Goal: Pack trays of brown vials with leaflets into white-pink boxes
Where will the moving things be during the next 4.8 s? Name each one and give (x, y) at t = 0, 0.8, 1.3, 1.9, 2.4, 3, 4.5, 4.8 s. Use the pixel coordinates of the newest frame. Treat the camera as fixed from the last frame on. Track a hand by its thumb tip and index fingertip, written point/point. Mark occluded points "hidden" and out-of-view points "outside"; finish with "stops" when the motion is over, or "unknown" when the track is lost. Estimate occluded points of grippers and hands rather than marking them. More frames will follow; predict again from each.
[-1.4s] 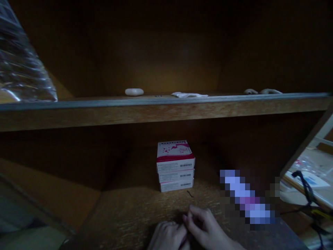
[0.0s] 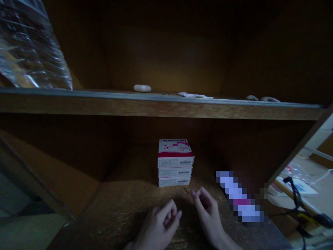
white-pink medicine box: (175, 152) (181, 150) (173, 166) (176, 185) (171, 187) (172, 192) (105, 202) (103, 204)
tray of brown vials: hidden hidden hidden hidden hidden (209, 221) (198, 201) (200, 201)
left hand: (177, 213)/(175, 223) (173, 163)/(167, 147) (161, 181)/(143, 162) (160, 201)/(148, 180) (147, 198)/(139, 179) (155, 220)/(149, 190) (82, 211)/(76, 207) (74, 214)/(72, 211)
right hand: (193, 192)/(198, 204) (199, 157)/(194, 162) (202, 180)/(201, 164) (207, 187)/(194, 179) (213, 196)/(210, 178) (206, 202)/(189, 195) (205, 201)/(201, 194) (206, 203)/(203, 197)

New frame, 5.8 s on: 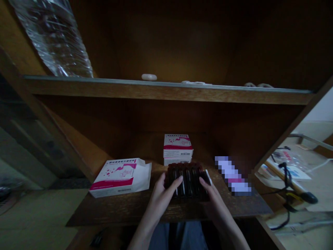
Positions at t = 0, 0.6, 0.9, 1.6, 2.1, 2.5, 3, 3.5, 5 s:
white-pink medicine box: (177, 145) (177, 145) (177, 145) (177, 145) (177, 145) (177, 145) (177, 145) (183, 144) (172, 162)
folded white leaflet: (209, 177) (189, 174) (192, 178) (210, 169) (212, 169) (215, 166) stops
left hand: (180, 176)/(178, 170) (178, 176)/(175, 172) (178, 178)/(175, 173) (177, 178)/(167, 171) (178, 185)/(168, 173) (171, 164)/(159, 155) (176, 155)/(172, 146) (180, 165)/(165, 151) (163, 165)/(148, 150)
right hand: (200, 178)/(196, 168) (201, 179)/(198, 168) (198, 182)/(200, 179) (219, 175)/(213, 175) (221, 172)/(213, 167) (199, 157)/(198, 147) (189, 148)/(184, 148) (202, 155)/(202, 149) (200, 170)/(203, 150)

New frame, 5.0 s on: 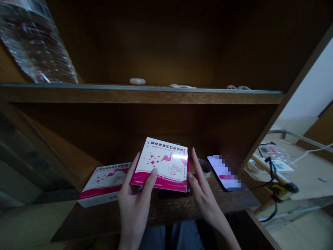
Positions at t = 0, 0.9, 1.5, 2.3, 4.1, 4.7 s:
white-pink medicine box: (162, 165) (170, 159) (166, 156) (161, 157) (101, 176) (100, 176)
tray of brown vials: hidden hidden hidden (189, 172) (184, 172) (181, 175)
left hand: (154, 169)/(138, 155) (168, 169)/(146, 149) (161, 158)/(142, 143) (155, 162)/(135, 143) (89, 183)/(70, 186) (166, 166)/(165, 165)
right hand: (190, 171)/(193, 151) (195, 166)/(191, 160) (196, 167)/(201, 152) (189, 171)/(183, 165) (192, 167)/(193, 163) (188, 167)/(192, 163)

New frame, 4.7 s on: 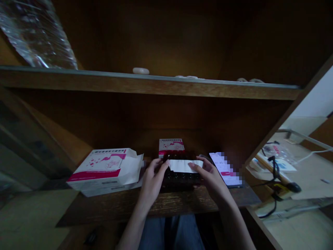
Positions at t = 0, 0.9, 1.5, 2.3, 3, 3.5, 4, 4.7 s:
folded white leaflet: (186, 166) (203, 154) (207, 157) (206, 159) (208, 161) (210, 160) hidden hidden
left hand: (167, 161)/(167, 160) (166, 163)/(164, 162) (169, 167)/(163, 159) (172, 167)/(168, 158) (161, 162)/(158, 159) unknown
right hand: (190, 163)/(193, 158) (208, 157)/(205, 157) (214, 162)/(208, 161) (207, 163)/(204, 165) (209, 159)/(209, 162) unknown

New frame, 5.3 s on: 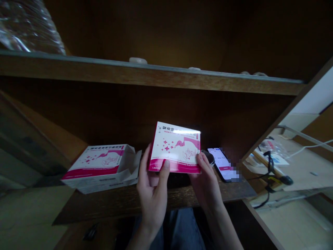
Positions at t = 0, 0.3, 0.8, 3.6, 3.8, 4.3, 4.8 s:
white-pink medicine box: (176, 148) (167, 148) (174, 142) (89, 156) stops
tray of brown vials: hidden hidden hidden (186, 159) (183, 159) (178, 161) (178, 160)
folded white leaflet: hidden hidden hidden (192, 148) (190, 146) (185, 147) (203, 150)
left hand: (165, 161)/(150, 147) (151, 158)/(143, 146) (165, 158)/(143, 135) (170, 153)/(168, 150) (168, 154)/(166, 151) (165, 156)/(161, 154) (167, 160)/(160, 156)
right hand: (198, 155)/(194, 150) (204, 154)/(195, 148) (201, 156)/(195, 150) (200, 147)/(197, 144) (196, 144)/(195, 141) (189, 146)/(192, 151) (207, 151)/(202, 150)

